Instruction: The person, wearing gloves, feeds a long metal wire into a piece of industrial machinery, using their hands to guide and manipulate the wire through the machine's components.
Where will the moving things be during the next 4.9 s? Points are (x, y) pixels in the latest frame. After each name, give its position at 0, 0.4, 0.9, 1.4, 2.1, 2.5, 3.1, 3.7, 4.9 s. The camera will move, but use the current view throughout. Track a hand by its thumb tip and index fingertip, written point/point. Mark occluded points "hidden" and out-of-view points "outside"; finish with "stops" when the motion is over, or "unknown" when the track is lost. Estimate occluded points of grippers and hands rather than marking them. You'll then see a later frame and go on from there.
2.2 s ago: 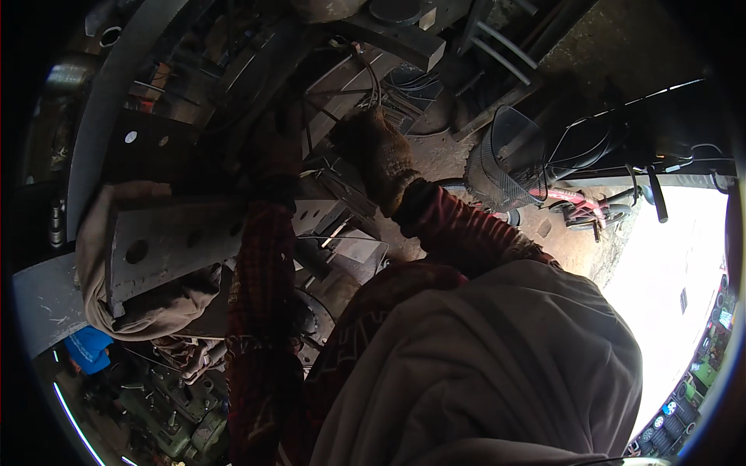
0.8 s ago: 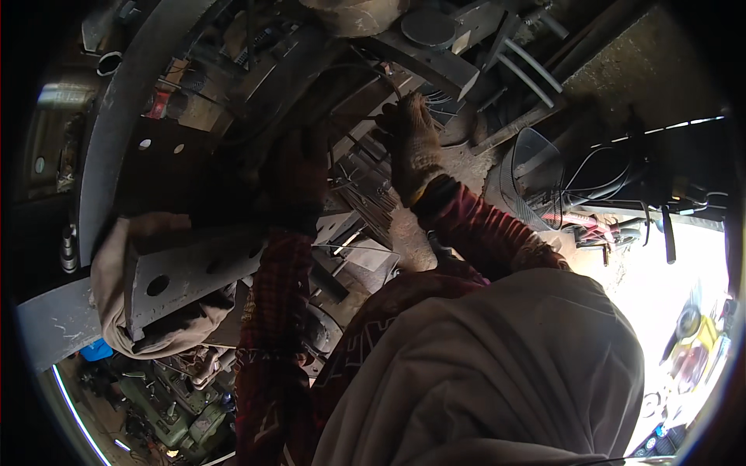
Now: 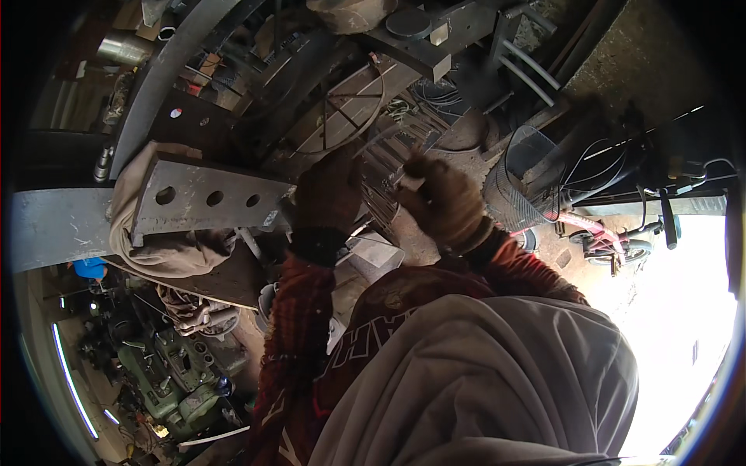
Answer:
thin metal rod: (390, 135) (421, 146) (422, 114) (418, 107) (383, 110) (387, 107) (387, 105) (386, 95) (390, 121)
left hand: (370, 162)/(364, 147) (405, 151)/(391, 109) (422, 169)/(411, 144) (422, 168)/(414, 157) (356, 162)/(360, 150) (381, 152)/(381, 132) (382, 133)/(379, 117) (374, 131)/(374, 105) (381, 148)/(379, 130)
right hand: (396, 200)/(404, 161) (411, 140)/(410, 137) (418, 138)/(415, 130) (419, 122)/(416, 137) (360, 101)/(359, 104) (401, 70)/(367, 86) (396, 69)/(367, 90) (389, 85)/(371, 95) (381, 92)/(383, 108)

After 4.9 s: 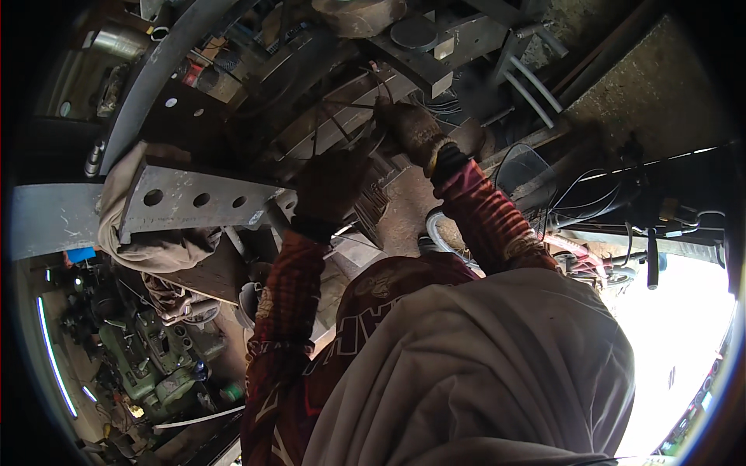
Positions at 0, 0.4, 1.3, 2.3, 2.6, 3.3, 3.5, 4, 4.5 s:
thin metal rod: (382, 132) (369, 136) (375, 158) (401, 118) (370, 152) (245, 284) (250, 305) (249, 359) hidden
left hand: (370, 159)/(370, 141) (346, 169)/(347, 155) (355, 166)/(349, 134) (394, 165)/(389, 151) (356, 208)/(351, 194) (255, 326)/(251, 321) (260, 322)/(252, 320) (256, 365)/(243, 361) (350, 410)/(347, 411)
right hand: (377, 102)/(378, 117) (375, 113)/(363, 127) (374, 171)/(377, 156) (402, 126)/(389, 112) (370, 166)/(364, 148) (361, 220)/(360, 223) (393, 213)/(384, 217) (407, 189)/(414, 189) (406, 173)/(416, 169)

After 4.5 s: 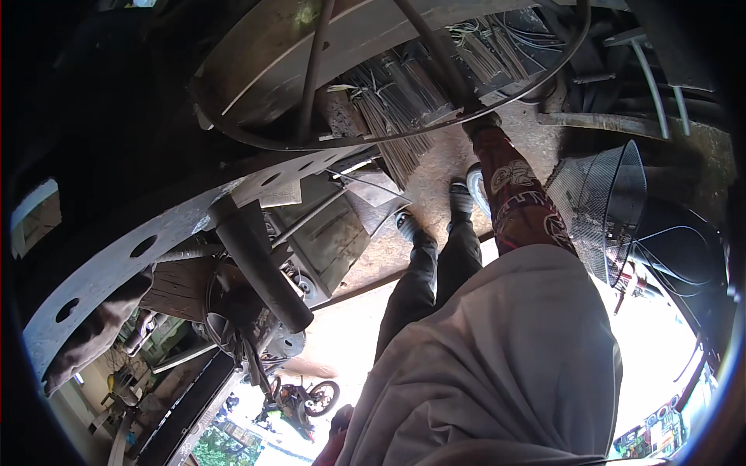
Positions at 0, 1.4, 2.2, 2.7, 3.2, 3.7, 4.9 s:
thin metal rod: hidden (624, 128) (606, 47) (571, 25) (551, 21) outside outside
left hand: (348, 389)/(345, 386) (601, 101)/(538, 7) outside outside outside outside outside
right hand: (457, 106)/(470, 103) (601, 267)/(595, 216) (618, 220)/(585, 179) (563, 202)/(519, 164) (416, 96)/(416, 70) (531, 111)/(504, 64) (530, 31)/(491, 18)

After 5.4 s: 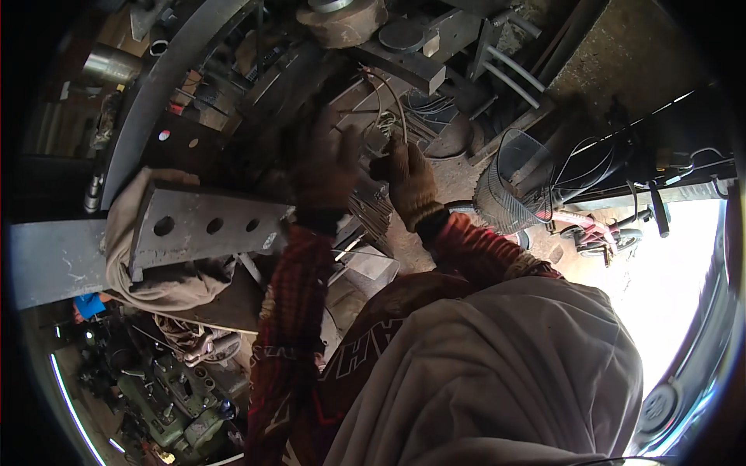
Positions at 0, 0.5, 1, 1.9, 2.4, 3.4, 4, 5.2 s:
thin metal rod: (400, 114) (409, 203) (433, 155) (418, 131) (385, 126) (386, 125) (381, 109) (389, 123)
left hand: (352, 126)/(332, 109) (379, 215)/(388, 189) (415, 163)/(403, 130) (420, 189)/(413, 165) (348, 190)/(357, 172) (379, 154)/(375, 141) (382, 145)/(376, 131) (376, 166)/(373, 151)
right hand: (385, 148)/(382, 147) (407, 211)/(407, 168) (423, 147)/(416, 161) (421, 104)/(393, 130) (389, 97)/(356, 112) (390, 99)/(367, 108) (387, 99)/(368, 111) (377, 112)/(377, 124)

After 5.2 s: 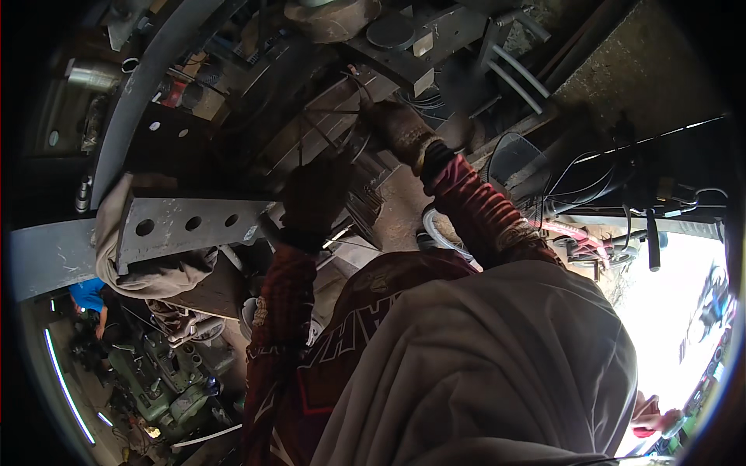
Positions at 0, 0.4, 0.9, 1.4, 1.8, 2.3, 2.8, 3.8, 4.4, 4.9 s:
thin metal rod: (369, 122) (360, 131) (340, 174) (387, 115) (362, 130) (351, 147) (225, 313) (241, 345) hidden hidden
left hand: (351, 167)/(349, 152) (341, 174)/(336, 162) (334, 191)/(334, 173) (376, 184)/(367, 151) (349, 171)/(350, 151) (345, 217)/(341, 204) (249, 351)/(242, 345) (262, 365)/(243, 361) (339, 404)/(337, 403) (363, 376)/(358, 375)
right hand: (358, 110)/(361, 121) (361, 116)/(361, 121) (354, 181)/(348, 148) (374, 132)/(374, 129) (365, 146)/(364, 123) (348, 182)/(341, 155) (319, 240)/(320, 242) (409, 195)/(414, 190) (407, 158)/(416, 161) (427, 220)/(426, 219)

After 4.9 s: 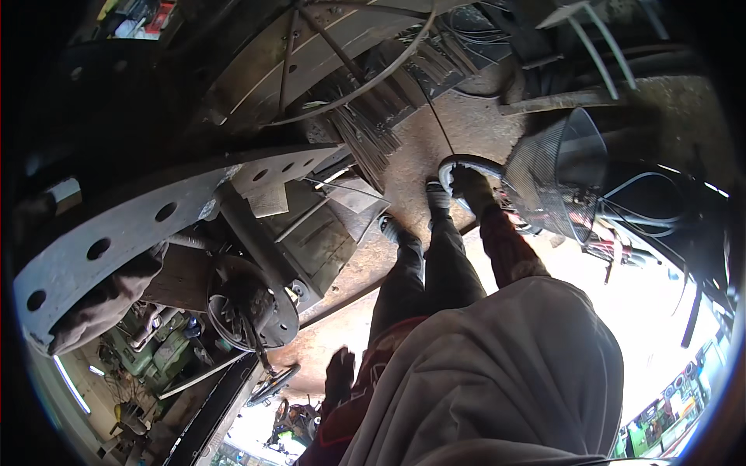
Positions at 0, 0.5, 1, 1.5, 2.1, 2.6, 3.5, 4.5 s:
thin metal rod: (436, 116) (446, 156) (488, 103) (489, 32) (447, 13) (452, 12) (441, 12) (440, 2)
left hand: (350, 354)/(344, 348) (474, 184)/(476, 173) (489, 119)/(459, 60) (290, 11)/outside (295, 11)/(270, 11) (301, 11)/(272, 10) (284, 25)/(264, 19) (286, 28)/(266, 19)
right hand: (452, 178)/(450, 176) (486, 270)/(475, 255) (536, 231)/(529, 184) (550, 130)/(528, 105) (383, 158)/(393, 116) (445, 75)/(417, 66) (363, 59)/(362, 41) (408, 21)/(386, 22)

